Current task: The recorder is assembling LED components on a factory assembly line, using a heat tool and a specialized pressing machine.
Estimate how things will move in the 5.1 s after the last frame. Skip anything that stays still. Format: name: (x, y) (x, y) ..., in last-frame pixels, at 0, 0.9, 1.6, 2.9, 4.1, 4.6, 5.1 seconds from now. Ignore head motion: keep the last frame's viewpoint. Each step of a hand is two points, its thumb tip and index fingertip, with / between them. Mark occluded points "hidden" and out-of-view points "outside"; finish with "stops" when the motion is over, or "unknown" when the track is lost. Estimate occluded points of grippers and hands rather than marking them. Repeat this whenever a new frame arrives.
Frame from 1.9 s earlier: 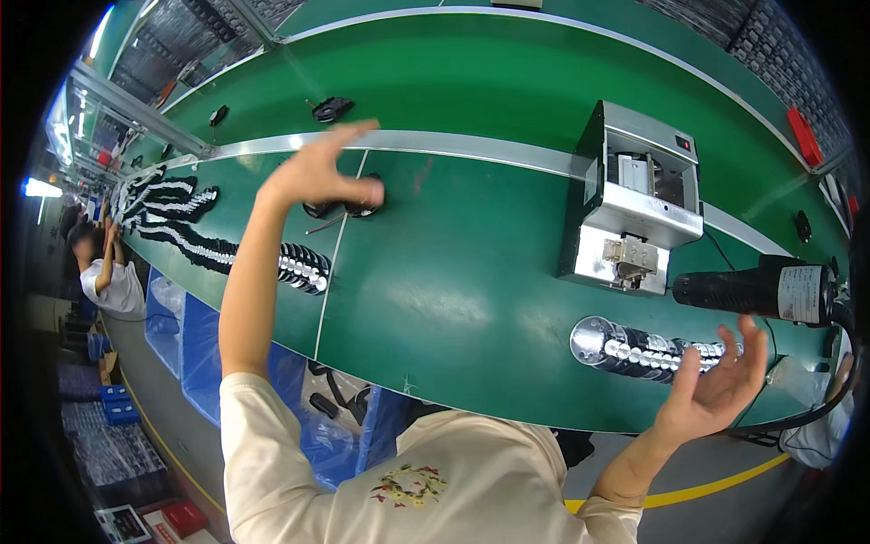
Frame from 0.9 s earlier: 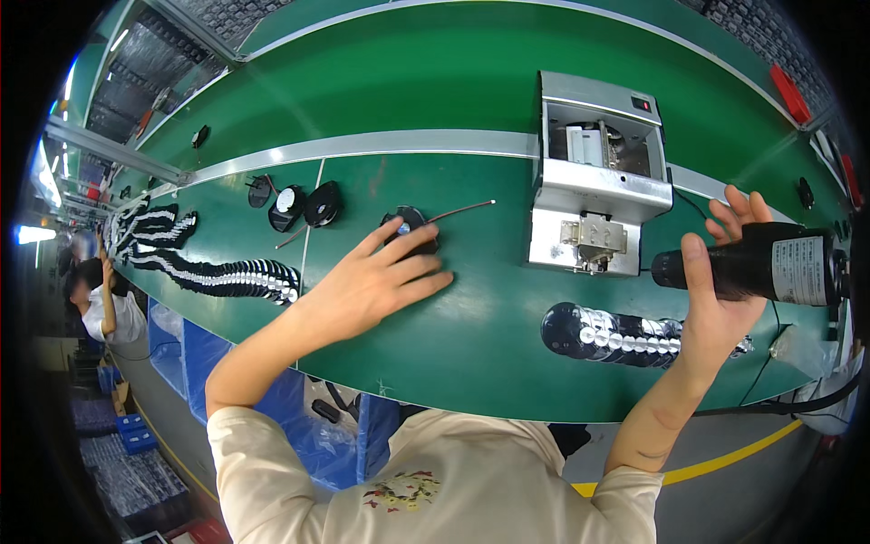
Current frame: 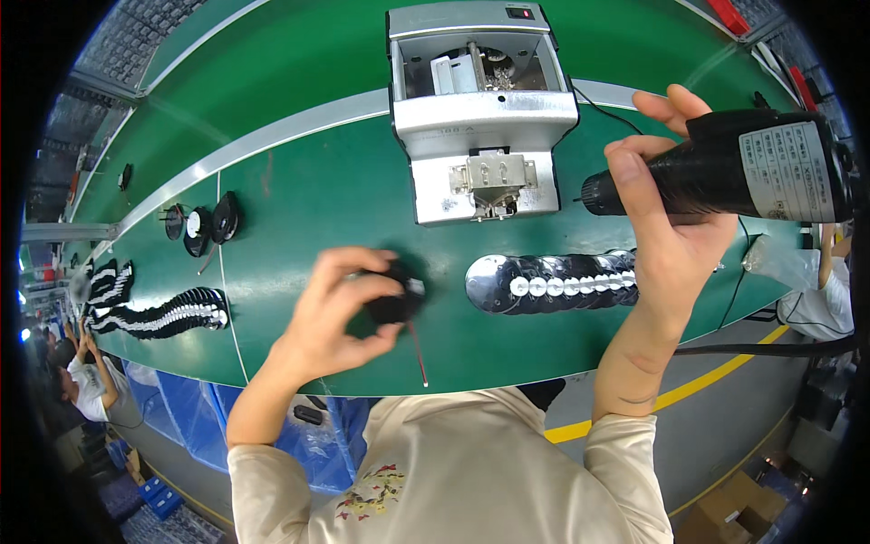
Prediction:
black electric screwdriver: (720, 174) (717, 244) (620, 145) (518, 275) (547, 174) (507, 150) (500, 291)
black LED housing with wire: (394, 292) (479, 283) (474, 293) (475, 296) (476, 297) (477, 295) (483, 297)
left hand: (386, 316)/(396, 287) (478, 317)/(497, 310) (482, 326)/(490, 319) stops
right hand: (621, 161)/(667, 91) (677, 268)/(698, 130) (641, 99)/outside (540, 292)/(629, 219) (706, 173)/outside (564, 150)/(600, 30) (526, 303)/(624, 210)

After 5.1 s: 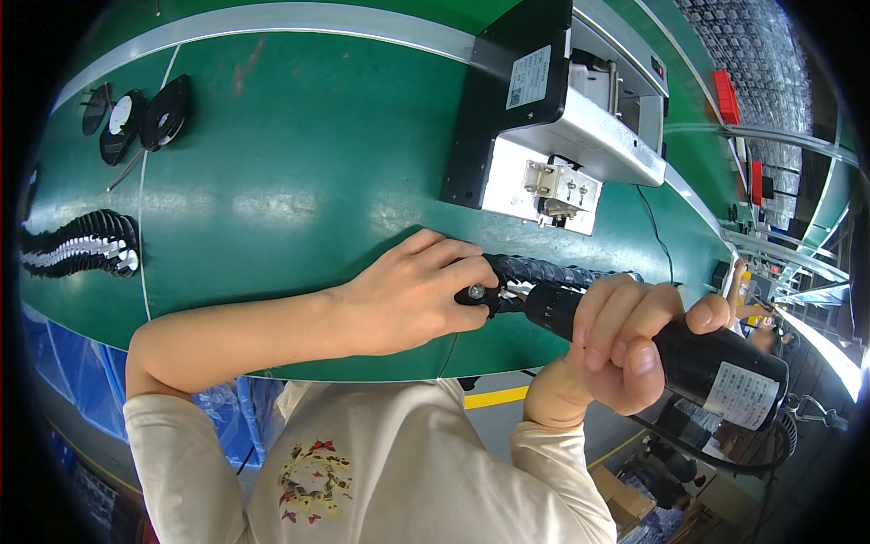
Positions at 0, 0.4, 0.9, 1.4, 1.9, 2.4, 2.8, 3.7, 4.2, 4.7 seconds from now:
black electric screwdriver: (659, 347) (647, 350) (675, 349) (728, 249) (649, 349) (607, 395) (661, 381) (701, 369) (705, 377) (711, 374)
black LED housing with wire: (473, 288) (474, 289) (473, 285) (471, 275) (473, 276) (474, 278) (478, 273) outside stops
black LED housing with wire: hidden hidden hidden hidden hidden hidden hidden outside outside (741, 359)
left hand: (456, 320)/(477, 315) (457, 321)/(474, 315) (460, 317)/(478, 311) (456, 306)/(478, 302) (463, 309)/(476, 302) (447, 324)/(478, 306) (448, 317)/(480, 304) outside unknown
right hand: (639, 347)/(715, 303) (600, 348)/(673, 315) (636, 365)/(709, 319) (718, 241)/(776, 180) (616, 357)/(705, 326) (546, 387)/(627, 379) (643, 423)/(719, 382) (670, 364)/(726, 333) (666, 379)/(731, 352) (664, 377)/(737, 353)

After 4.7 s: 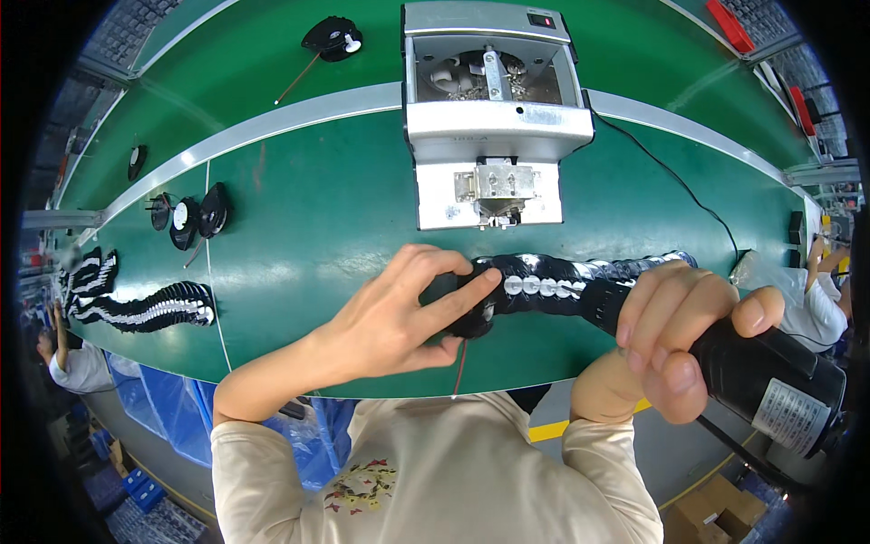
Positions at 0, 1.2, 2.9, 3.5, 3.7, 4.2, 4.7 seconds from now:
black electric screwdriver: (714, 354) (684, 237) (635, 197) (579, 339) (559, 393) (641, 375) (704, 350)
black LED housing with wire: (459, 302) (472, 287) (479, 291) (482, 290) (485, 292) (480, 287) (339, 44)
black LED housing with wire: (136, 162) (136, 162) (136, 162) (136, 162) (136, 162) (136, 162) (260, 91)
left hand: (445, 337)/(473, 291) (468, 321)/(483, 312) (477, 323)/(487, 316) (467, 325)/(484, 317) (468, 329)/(485, 318) (456, 329)/(477, 313) (257, 105)/(260, 72)
right hand: (646, 366)/(750, 315) (662, 218)/(731, 73) (622, 194)/(653, 45) (534, 338)/(605, 281) (491, 377)/(562, 353) (607, 396)/(720, 304) (657, 355)/(753, 279)

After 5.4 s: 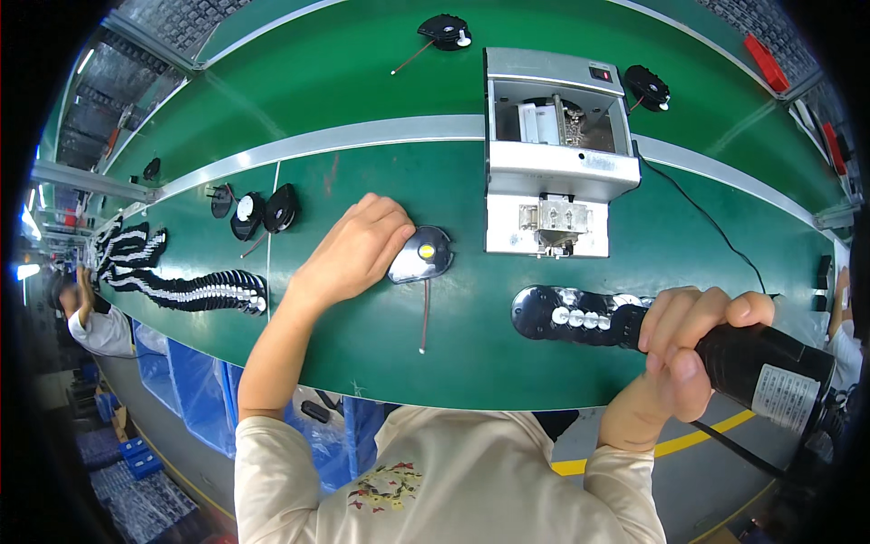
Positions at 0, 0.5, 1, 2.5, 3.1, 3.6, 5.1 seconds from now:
black electric screwdriver: (723, 356) (728, 354) (727, 341) (624, 345) (668, 218) (628, 356) (714, 372)
black LED housing with wire: (420, 254) (513, 317) (539, 309) (518, 312) (521, 312) (524, 315) (379, 61)
left hand: (400, 230)/(402, 221) (492, 347)/(509, 336) (523, 347)/(543, 336) (522, 347)/(535, 339) (523, 345)/(534, 339) (522, 346)/(534, 338) (262, 218)/(271, 175)
right hand: (676, 359)/(744, 304) (675, 364)/(749, 300) (682, 358)/(758, 284) (545, 341)/(599, 300) (644, 206)/(675, 102) (591, 359)/(668, 305) (669, 383)/(750, 334)

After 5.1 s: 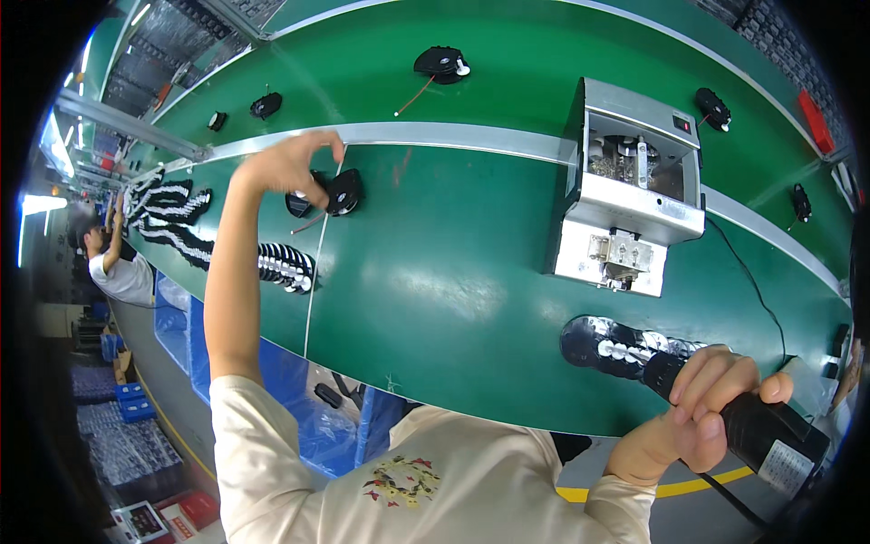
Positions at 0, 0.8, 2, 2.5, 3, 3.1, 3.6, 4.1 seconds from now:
black electric screwdriver: (737, 415) (744, 425) (747, 403) (740, 278) (697, 359) (694, 354) (671, 381) (729, 278)
black LED housing with wire: (343, 192) (444, 275) (596, 341) (570, 334) stops
left hand: (317, 199)/(334, 158) (422, 303)/(436, 286) (572, 370)/(598, 357) (557, 361)/(581, 353) stops
right hand: (697, 420)/(771, 385) (689, 429)/(765, 404) (710, 411)/(797, 348) (703, 256)/(745, 169) (663, 359)/(721, 302) (654, 349)/(709, 296) (606, 357)/(659, 328) (699, 268)/(744, 187)

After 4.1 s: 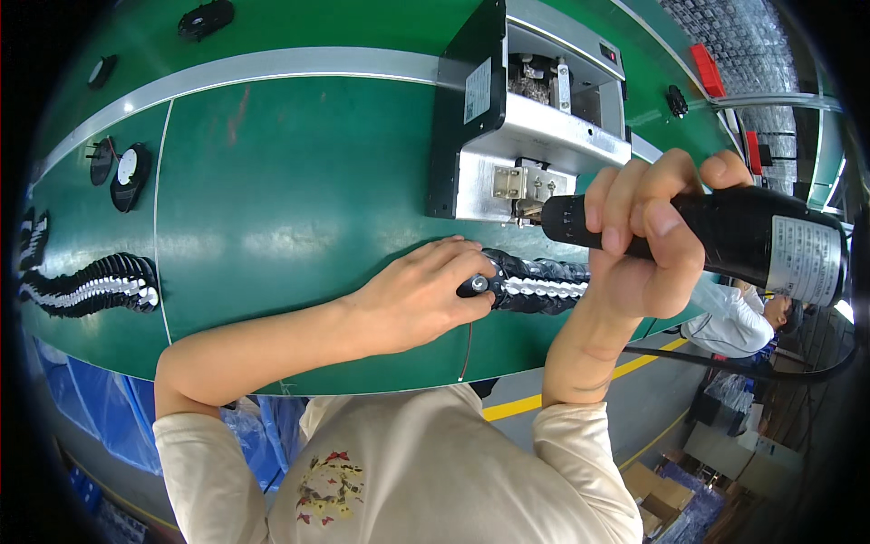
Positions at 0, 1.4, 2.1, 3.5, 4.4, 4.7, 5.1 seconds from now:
black electric screwdriver: (700, 231) (629, 367) (692, 369) (701, 334) (695, 335) (696, 323) (698, 343)
black LED housing with wire: (474, 280) (470, 283) (484, 329) outside stops
black LED housing with wire: (205, 19) (205, 19) (205, 19) (399, 33) (165, 149) stops
black LED housing with wire: (102, 71) (102, 71) (102, 71) (102, 71) (102, 71) outside (383, 152)
left hand: (463, 310)/(481, 300) (459, 318)/(480, 304) (444, 327)/(481, 297) (345, 53)/(402, 30) (176, 54)/outside (224, 34)/outside (237, 204)/(273, 163)
right hand: (663, 217)/(722, 144) (559, 359)/(628, 333) (679, 382)/(757, 323) (651, 329)/(706, 286) (648, 332)/(702, 292) (652, 319)/(703, 279) (651, 342)/(709, 299)

